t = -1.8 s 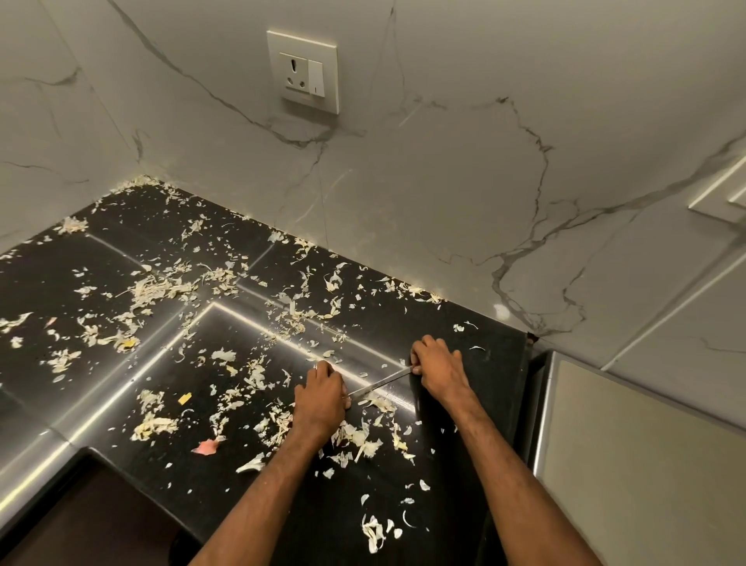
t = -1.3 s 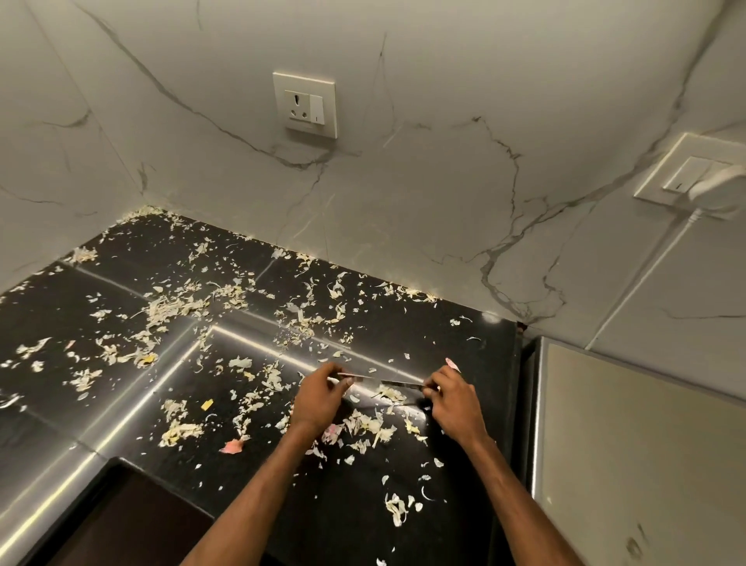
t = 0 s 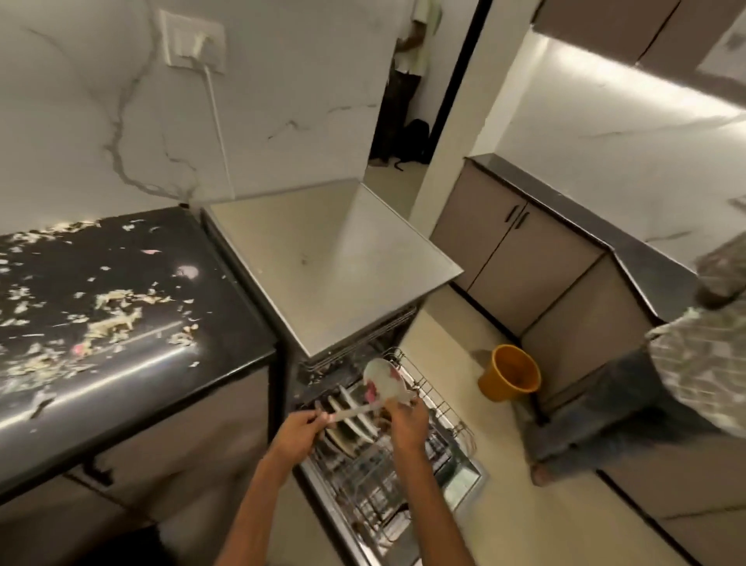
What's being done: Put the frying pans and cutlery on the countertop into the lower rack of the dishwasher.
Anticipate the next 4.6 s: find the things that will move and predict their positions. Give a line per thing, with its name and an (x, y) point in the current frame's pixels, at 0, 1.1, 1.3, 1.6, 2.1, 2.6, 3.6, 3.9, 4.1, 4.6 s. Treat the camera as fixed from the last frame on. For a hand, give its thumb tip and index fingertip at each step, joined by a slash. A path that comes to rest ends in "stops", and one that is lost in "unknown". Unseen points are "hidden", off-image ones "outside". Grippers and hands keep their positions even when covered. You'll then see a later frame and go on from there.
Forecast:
steel table knife: (364, 408) (467, 464) (455, 454) (436, 447) (426, 457) (426, 455) (425, 454) (426, 454) (426, 452) hidden
left hand: (323, 416)/(331, 430) (441, 477)/(448, 484) (434, 467)/(438, 465) (422, 458)/(427, 460) (423, 470)/(417, 467) (416, 467)/(410, 462) (414, 468)/(407, 464) (415, 468)/(409, 463) (419, 463)/(409, 463) (419, 481)/(408, 474)
right hand: (386, 400)/(397, 393) (491, 449)/(490, 449) (473, 439)/(472, 437) (452, 433)/(448, 431) (438, 443)/(435, 443) (441, 444)/(441, 444) (439, 442)/(433, 439) (442, 440)/(435, 437) (444, 439)/(438, 434) (456, 454)/(451, 442)

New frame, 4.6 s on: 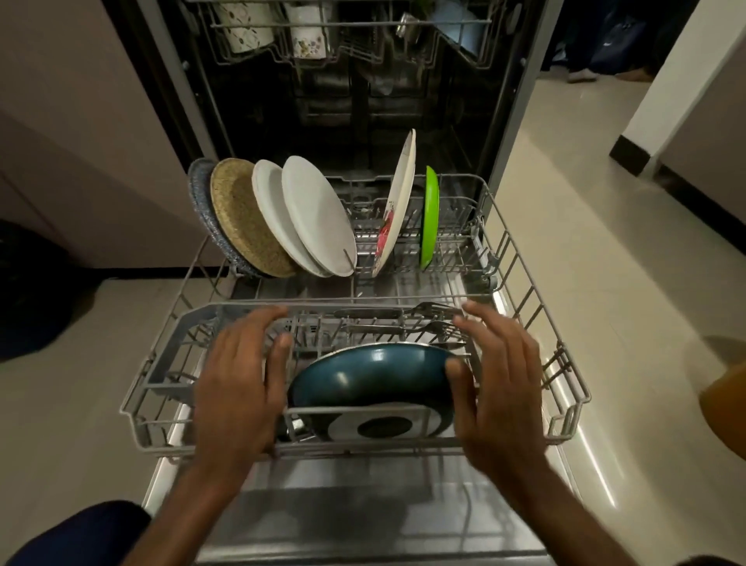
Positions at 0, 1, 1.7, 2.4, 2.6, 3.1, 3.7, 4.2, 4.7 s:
lower dishwasher wire rack: (352, 313) (358, 272) (358, 227) (353, 212) (353, 203) (351, 189) (351, 179) stops
left hand: (285, 339)/(280, 315) (325, 336)/(305, 285) (330, 243)/(308, 205) (331, 253)/(299, 205) (331, 242)/(297, 193) (324, 255)/(301, 212) (330, 258)/(309, 212) (331, 258)/(308, 211) (344, 257)/(319, 210)
right hand: (452, 358)/(458, 324) (397, 328)/(428, 284) (391, 242)/(422, 210) (363, 260)/(374, 218) (358, 256)/(377, 214) (357, 236)/(377, 194) (359, 219)/(376, 174) (362, 218)/(374, 169) (357, 214)/(371, 179)

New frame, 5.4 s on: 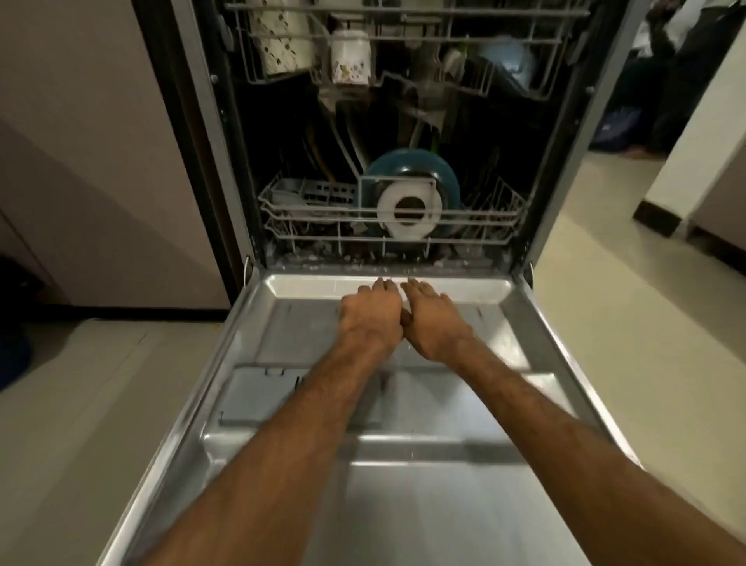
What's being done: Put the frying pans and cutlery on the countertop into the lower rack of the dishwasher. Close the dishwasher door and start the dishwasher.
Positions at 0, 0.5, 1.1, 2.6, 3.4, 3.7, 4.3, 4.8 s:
dishwasher door: (390, 420) (390, 420) (390, 449) outside outside outside outside outside
left hand: (395, 317)/(388, 276) outside/(381, 538) outside outside outside outside outside outside
right hand: (393, 306)/(403, 278) outside/(427, 560) outside outside outside outside outside outside

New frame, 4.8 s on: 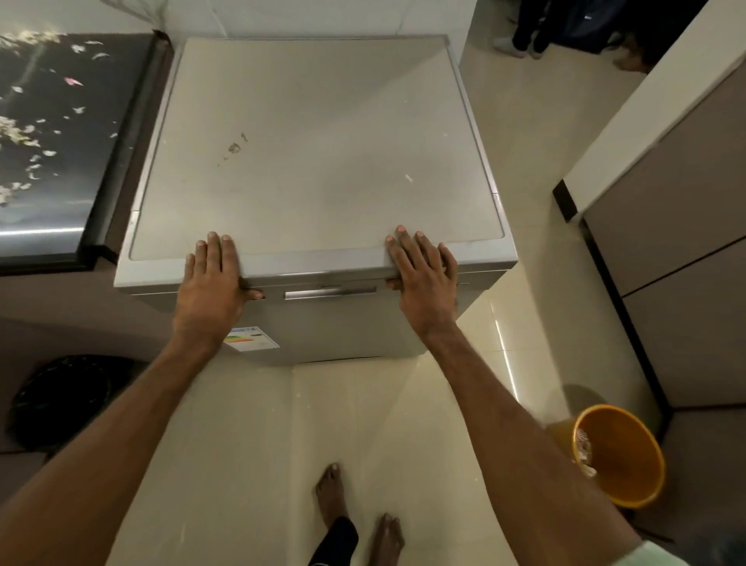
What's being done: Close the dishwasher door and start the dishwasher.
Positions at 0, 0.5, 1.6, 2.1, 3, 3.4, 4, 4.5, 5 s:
left hand: (262, 296)/(224, 243) (148, 298)/(173, 240) (192, 208)/(181, 189) outside outside outside outside outside (190, 293)/(180, 220)
right hand: (403, 285)/(396, 238) (454, 283)/(448, 228) (395, 244)/(411, 228) (213, 19)/outside outside outside outside outside (253, 242)/(272, 200)

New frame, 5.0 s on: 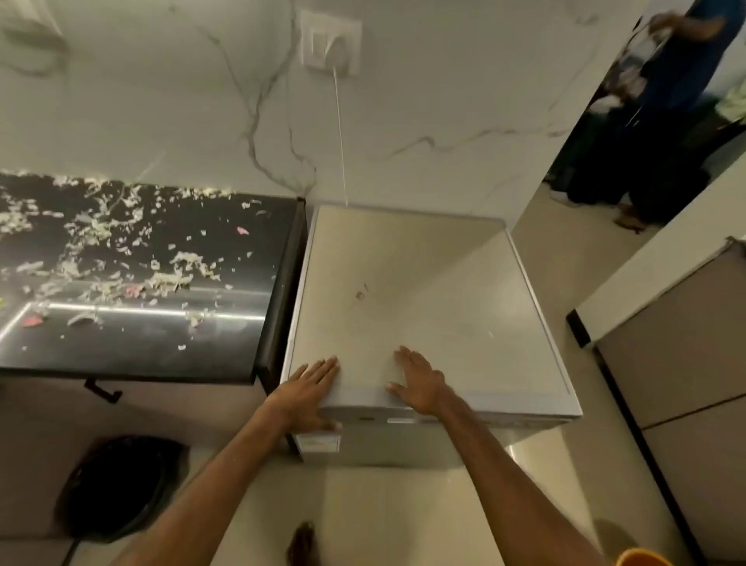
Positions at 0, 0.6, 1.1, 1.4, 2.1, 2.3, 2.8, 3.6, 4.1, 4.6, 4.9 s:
left hand: (340, 419)/(333, 357) (312, 421)/(332, 372) (313, 422)/(331, 373) (314, 423)/(332, 374) (331, 425)/(331, 372) (332, 424)/(331, 372) (334, 423)/(332, 373) (337, 432)/(325, 388) (332, 423)/(325, 389) (332, 422)/(326, 388) (336, 434)/(326, 389)
right hand: (389, 382)/(399, 347) (396, 398)/(399, 365) (390, 411)/(394, 363) (389, 410)/(394, 363) (391, 417)/(391, 362) stops

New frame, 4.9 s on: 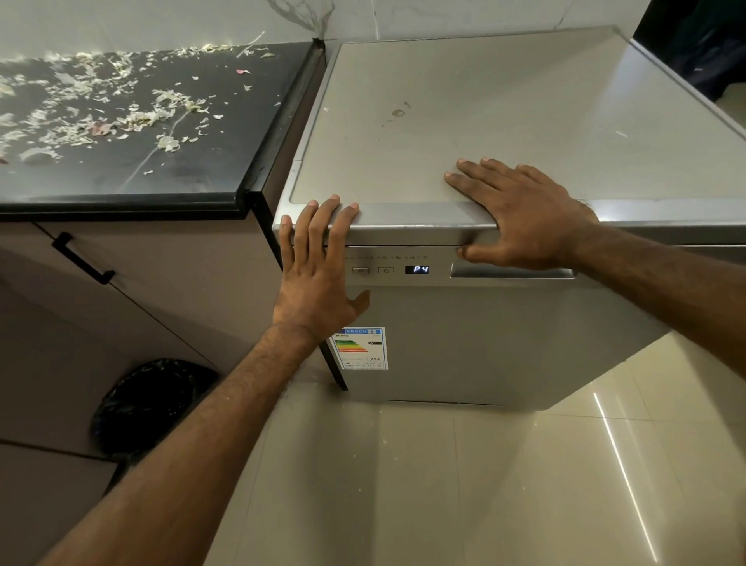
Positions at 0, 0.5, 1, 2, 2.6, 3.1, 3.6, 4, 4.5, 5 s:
left hand: (369, 291)/(348, 210) (409, 286)/(391, 205) (536, 290)/(526, 184) (541, 289)/(524, 190) (529, 290)/(522, 184) (539, 300)/(523, 191) (513, 300)/(519, 201) (473, 344)/(470, 231) outside/(225, 284) unknown
right hand: (459, 249)/(450, 171) (459, 253)/(454, 171) (661, 270)/(642, 259) (714, 282)/(696, 307) (549, 286)/(563, 188) (529, 300)/(555, 191) (562, 293)/(554, 194) (656, 359)/(623, 258) outside unknown

